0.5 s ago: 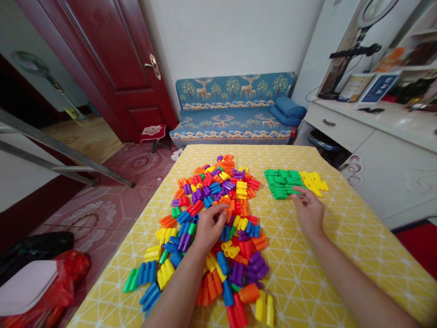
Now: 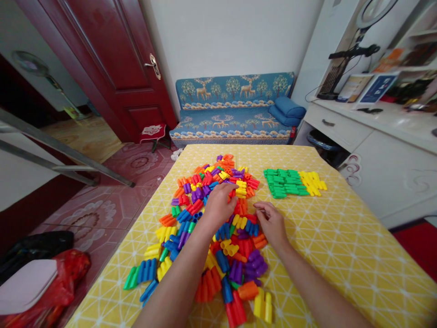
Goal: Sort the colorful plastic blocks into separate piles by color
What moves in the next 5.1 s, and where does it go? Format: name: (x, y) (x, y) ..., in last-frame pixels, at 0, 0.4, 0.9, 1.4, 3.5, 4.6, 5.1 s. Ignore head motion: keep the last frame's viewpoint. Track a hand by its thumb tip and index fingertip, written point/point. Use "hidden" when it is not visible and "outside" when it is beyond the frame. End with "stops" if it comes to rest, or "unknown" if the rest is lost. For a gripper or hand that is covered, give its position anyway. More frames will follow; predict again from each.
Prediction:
yellow block: (241, 186) (242, 189) (247, 214) (250, 228) (326, 193) hidden hidden
yellow block: (241, 194) (244, 196) (257, 206) stops
left hand: (233, 198)/(239, 188) (240, 196)/(244, 191) (244, 215)/(246, 206) (246, 218)/(244, 210) (242, 219)/(246, 215) (178, 293)/(173, 242) (226, 231)/(227, 215)
right hand: (258, 211)/(254, 207) (257, 210)/(253, 208) (250, 220)/(249, 206) (250, 231)/(244, 215) (330, 195)/(330, 194) (258, 237)/(260, 217) (244, 251)/(246, 223)

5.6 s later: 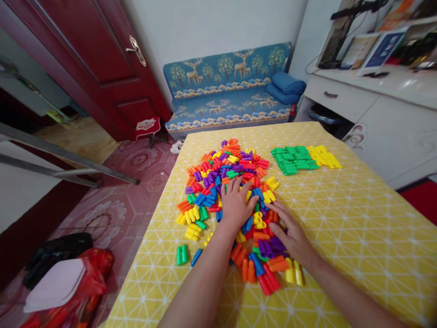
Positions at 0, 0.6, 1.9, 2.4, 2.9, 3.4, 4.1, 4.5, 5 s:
pile of mixed colorful blocks: (229, 199) (229, 203) (237, 203) (239, 203) stops
yellow block: (272, 183) (272, 183) (272, 183) (272, 183) (276, 184) (307, 187) (317, 149) (320, 147) hidden
left hand: (257, 197)/(253, 184) (255, 197)/(252, 186) (225, 219)/(210, 202) (241, 181)/(242, 171) (245, 182)/(244, 176) stops
right hand: (270, 223)/(267, 205) (264, 226)/(264, 205) (260, 221)/(262, 198) (257, 195)/(251, 177) (278, 186)/(270, 180) (303, 188)/(306, 180) (313, 152)/(318, 145) (319, 149)/(319, 144) (265, 195)/(257, 183)

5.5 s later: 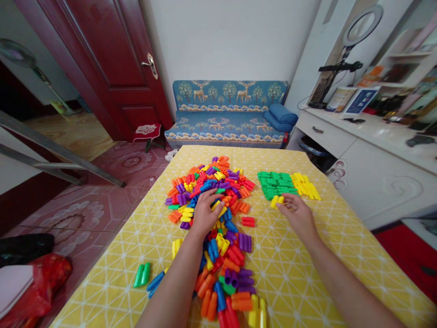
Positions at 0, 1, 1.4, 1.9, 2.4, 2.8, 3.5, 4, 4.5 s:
yellow block: (219, 209) (219, 209) (219, 209) (217, 216) (262, 220) (273, 224) (313, 183) (308, 182) hidden
left hand: (223, 201)/(224, 197) (223, 202)/(224, 197) (215, 196)/(222, 194) (210, 194)/(221, 194) (212, 194)/(221, 194) stops
right hand: (278, 203)/(282, 196) (286, 189)/(283, 184) (228, 216)/(221, 199) (221, 217)/(219, 214) (266, 216)/(266, 226) (278, 222)/(279, 215) (313, 190)/(309, 179) (316, 186)/(308, 175) (267, 245)/(261, 229)

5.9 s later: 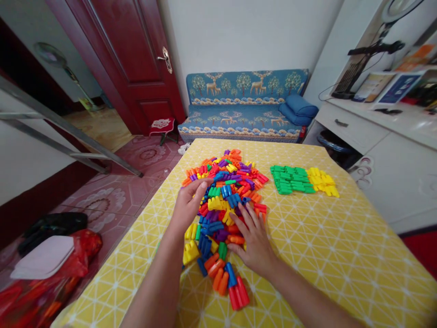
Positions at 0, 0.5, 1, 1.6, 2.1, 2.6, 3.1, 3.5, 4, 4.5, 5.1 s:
green block: (166, 245) (174, 235) (258, 182) stops
green block: hidden hidden hidden hidden (224, 193) (244, 223) (273, 210) (291, 216) (255, 235) stops
yellow block: hidden hidden hidden hidden hidden (252, 250) (252, 250) (252, 250) (252, 250) (246, 258) (291, 222)
left hand: (206, 185)/(212, 183) (179, 239)/(183, 229) (221, 243)/(229, 233) (218, 212)/(227, 210) (222, 197)/(223, 187) (242, 220)/(238, 223) (238, 208)/(237, 211) (236, 207)/(237, 209) (229, 203)/(234, 203) stops
right hand: (230, 244)/(231, 216) (231, 242)/(231, 216) (234, 239)/(231, 215) (236, 237)/(232, 215) (233, 239)/(232, 216) (245, 231)/(246, 214) (281, 212)/(277, 211) (292, 213)/(296, 208) (258, 227)/(257, 223) (247, 262)/(238, 250) (291, 228)/(289, 216)

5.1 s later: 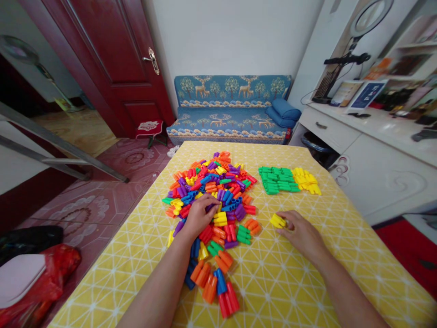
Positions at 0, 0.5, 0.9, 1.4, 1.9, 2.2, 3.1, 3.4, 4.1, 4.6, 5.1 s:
yellow block: (278, 221) (313, 174) (312, 175) hidden hidden hidden hidden hidden hidden hidden hidden
green block: hidden hidden hidden (226, 182) (228, 181) (222, 198) (222, 199) (223, 199) (223, 200) (224, 204) (222, 207)
green block: hidden hidden hidden hidden hidden hidden (259, 211) (261, 212) (285, 184) hidden hidden
left hand: (218, 206)/(222, 205) (218, 206)/(222, 205) (218, 206)/(222, 205) (218, 200)/(223, 198) (227, 184)/(232, 177) (219, 197)/(223, 195) (220, 201)/(224, 198) (220, 201)/(223, 198) (219, 201)/(223, 198) (225, 205)/(225, 199) (218, 200)/(220, 199)
right hand: (278, 227)/(277, 215) (311, 175)/(317, 175) (309, 175)/(312, 175) (242, 211)/(245, 201) (243, 211)/(240, 210) (249, 208)/(245, 202) (258, 211)/(259, 206) (264, 217)/(261, 209) (283, 185)/(280, 181) (236, 216)/(233, 200) (230, 227)/(225, 221)

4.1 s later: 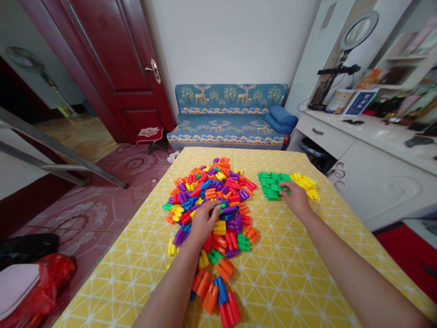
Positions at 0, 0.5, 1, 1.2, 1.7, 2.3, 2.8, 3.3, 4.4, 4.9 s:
green block: (223, 206) (224, 210) (221, 213) (218, 212) (230, 222) (294, 189) hidden hidden hidden hidden
left hand: (219, 207)/(223, 204) (225, 212)/(225, 205) (218, 206)/(219, 205) (215, 205)/(216, 201) (228, 216)/(229, 207) (225, 212)/(227, 205) (215, 206)/(219, 201) (208, 191)/(211, 176) (212, 195)/(219, 188) (223, 222)/(217, 223)
right hand: (282, 190)/(279, 186) (236, 222)/(233, 206) (230, 234)/(225, 228) (218, 255)/(216, 243) (233, 227)/(225, 214) (292, 189)/(291, 183) (250, 211)/(251, 201) (246, 215)/(245, 206) (246, 216)/(245, 207) (236, 226)/(236, 211)

